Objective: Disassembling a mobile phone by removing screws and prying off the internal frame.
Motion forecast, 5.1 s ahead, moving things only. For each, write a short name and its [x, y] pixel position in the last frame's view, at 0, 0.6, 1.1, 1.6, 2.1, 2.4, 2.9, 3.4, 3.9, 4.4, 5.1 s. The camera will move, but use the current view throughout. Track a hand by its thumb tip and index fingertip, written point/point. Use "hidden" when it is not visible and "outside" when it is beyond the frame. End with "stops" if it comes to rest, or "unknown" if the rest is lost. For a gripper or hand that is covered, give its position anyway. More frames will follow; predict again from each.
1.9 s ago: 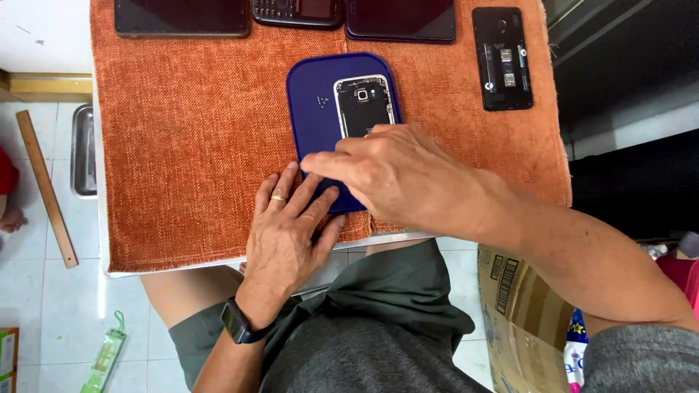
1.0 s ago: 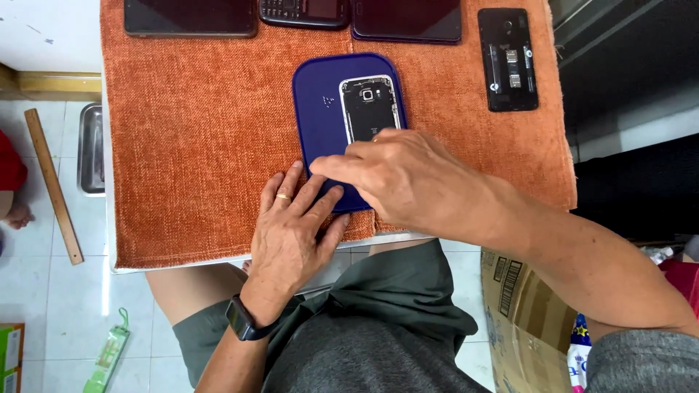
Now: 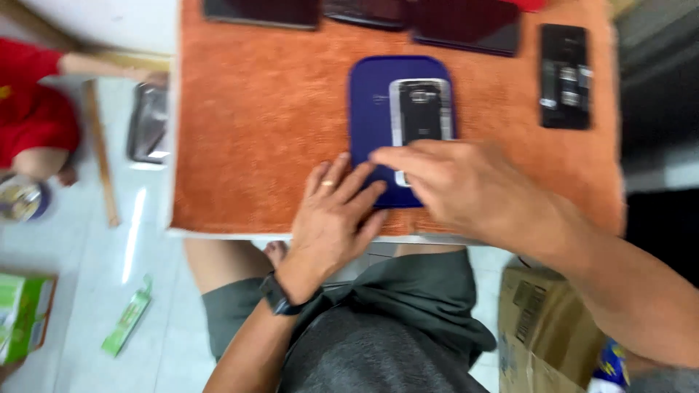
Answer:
right hand: [417, 170]/[382, 150] [407, 168]/[376, 154] [424, 159]/[410, 139] [433, 154]/[409, 134] [419, 165]/[406, 157] [389, 161]/[378, 149] [387, 158]/[372, 148] [404, 170]/[374, 146] [394, 156]/[384, 155] [408, 157]/[375, 155] [399, 151]/[383, 151]

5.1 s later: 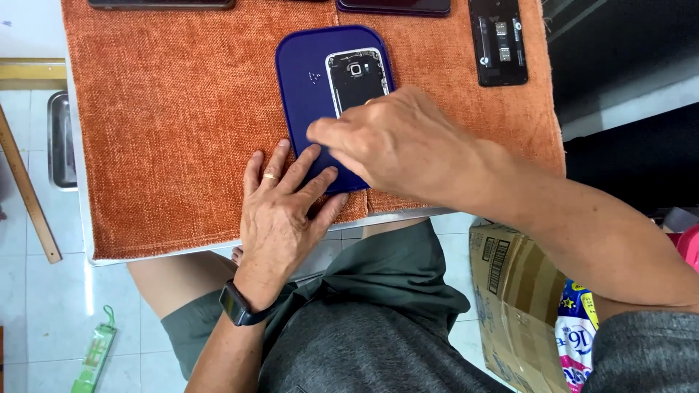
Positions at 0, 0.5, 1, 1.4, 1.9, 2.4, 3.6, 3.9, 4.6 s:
left hand: [343, 193]/[332, 170] [342, 194]/[331, 170] [342, 194]/[332, 171] [344, 195]/[333, 171] [367, 201]/[357, 177] [383, 208]/[368, 178] [387, 199]/[361, 170] [385, 198]/[359, 161] [381, 200]/[360, 171]
right hand: [336, 134]/[320, 137] [337, 139]/[307, 131] [326, 133]/[321, 129] [336, 134]/[315, 124] [330, 137]/[337, 134] [345, 127]/[322, 120] [342, 142]/[320, 138] [345, 140]/[316, 127] [349, 136]/[315, 123]

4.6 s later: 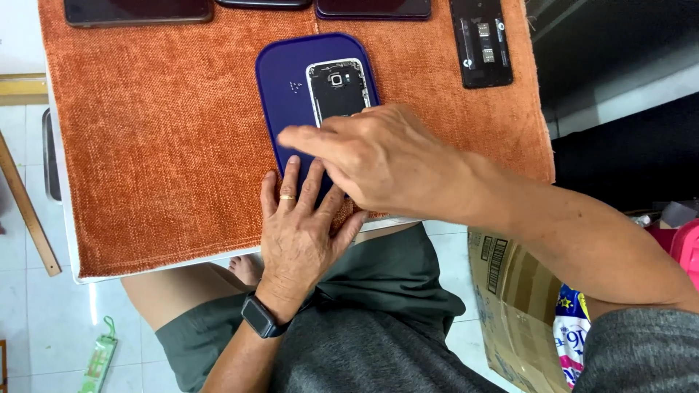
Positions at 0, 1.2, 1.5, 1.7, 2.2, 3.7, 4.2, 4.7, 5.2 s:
left hand: [364, 209]/[342, 180] [365, 210]/[341, 181] [364, 209]/[342, 180] [364, 209]/[342, 180] [364, 208]/[341, 181] [306, 120]/[301, 89] [276, 147]/[269, 116] [313, 158]/[295, 114] [319, 152]/[292, 107]
right hand: [324, 148]/[289, 137] [316, 152]/[302, 147] [311, 145]/[321, 157] [316, 152]/[286, 142] [318, 157]/[281, 144] [342, 155]/[321, 134] [339, 148]/[301, 127] [326, 148]/[296, 128] [329, 150]/[307, 136]

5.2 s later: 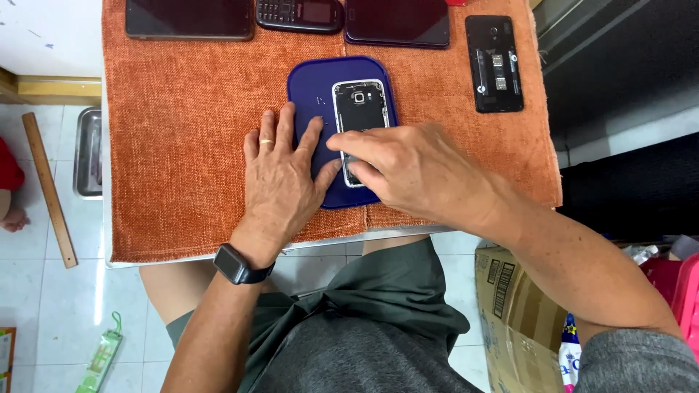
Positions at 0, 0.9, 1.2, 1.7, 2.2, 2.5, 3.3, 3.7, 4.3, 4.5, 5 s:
left hand: [339, 162]/[318, 120] [325, 153]/[308, 109] [318, 150]/[303, 104] [348, 211]/[333, 185] [379, 226]/[362, 192] [380, 229]/[364, 189] [387, 235]/[364, 187] stops
right hand: [352, 159]/[334, 145] [361, 154]/[334, 141] [352, 156]/[331, 146] [339, 163]/[314, 149] [331, 153]/[326, 150] [334, 154]/[329, 144] [338, 160]/[315, 153] [331, 156]/[320, 149] [339, 158]/[322, 149] [334, 164]/[321, 152] [347, 163]/[316, 154]

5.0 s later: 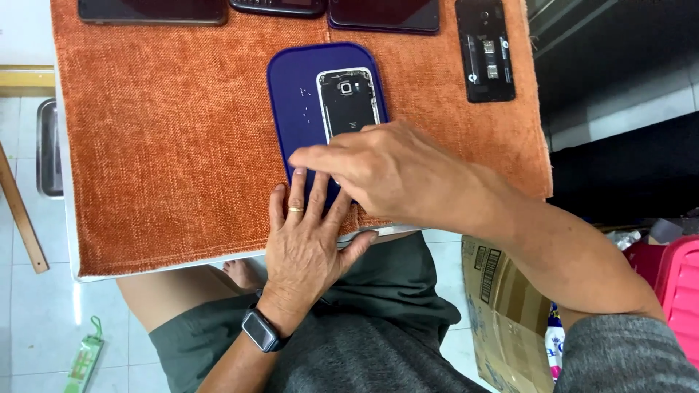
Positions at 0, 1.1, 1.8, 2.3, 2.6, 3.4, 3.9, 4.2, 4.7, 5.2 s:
right hand: [334, 161]/[299, 152] [328, 154]/[296, 153] [327, 159]/[303, 153] [327, 159]/[301, 149] [317, 159]/[302, 145] [317, 158]/[305, 145] [321, 156]/[291, 142] [313, 162]/[306, 143] [313, 156]/[297, 140] [324, 170]/[283, 156]

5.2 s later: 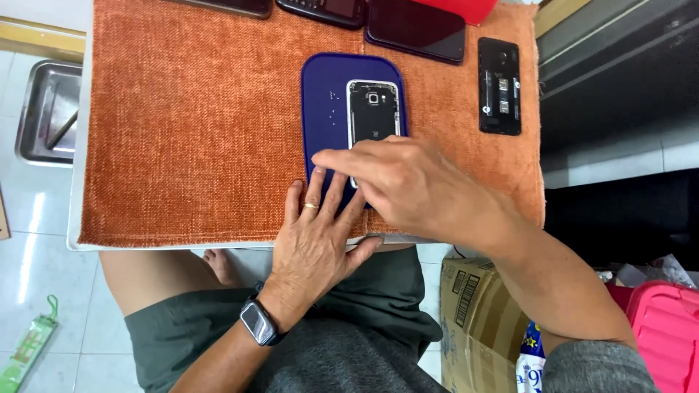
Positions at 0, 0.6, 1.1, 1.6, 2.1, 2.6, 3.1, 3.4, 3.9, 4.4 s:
right hand: [353, 169]/[319, 149] [356, 172]/[321, 167] [344, 169]/[336, 163] [348, 165]/[321, 145] [340, 164]/[343, 153] [354, 173]/[331, 138] [352, 165]/[339, 142] [347, 165]/[331, 134] [347, 163]/[335, 144] [347, 165]/[335, 146]

